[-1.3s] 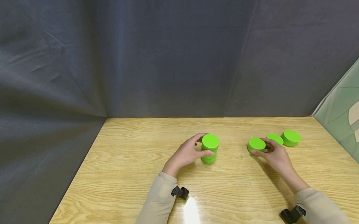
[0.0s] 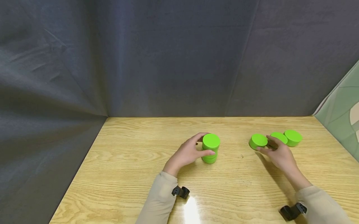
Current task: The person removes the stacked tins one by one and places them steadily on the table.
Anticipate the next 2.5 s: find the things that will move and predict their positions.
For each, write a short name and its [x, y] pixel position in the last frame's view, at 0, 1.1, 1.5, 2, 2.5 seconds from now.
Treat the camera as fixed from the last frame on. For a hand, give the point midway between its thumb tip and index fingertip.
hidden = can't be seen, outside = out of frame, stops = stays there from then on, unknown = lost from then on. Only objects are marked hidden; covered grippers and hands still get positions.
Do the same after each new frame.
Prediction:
left hand: [217, 143] [216, 148] stops
right hand: [266, 142] [272, 141] [270, 141] [264, 142] [253, 142]

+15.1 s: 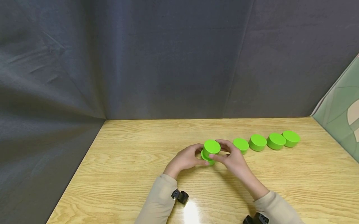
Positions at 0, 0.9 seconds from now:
round green tin: [211, 149] [222, 146]
right hand: [217, 147] [228, 144]

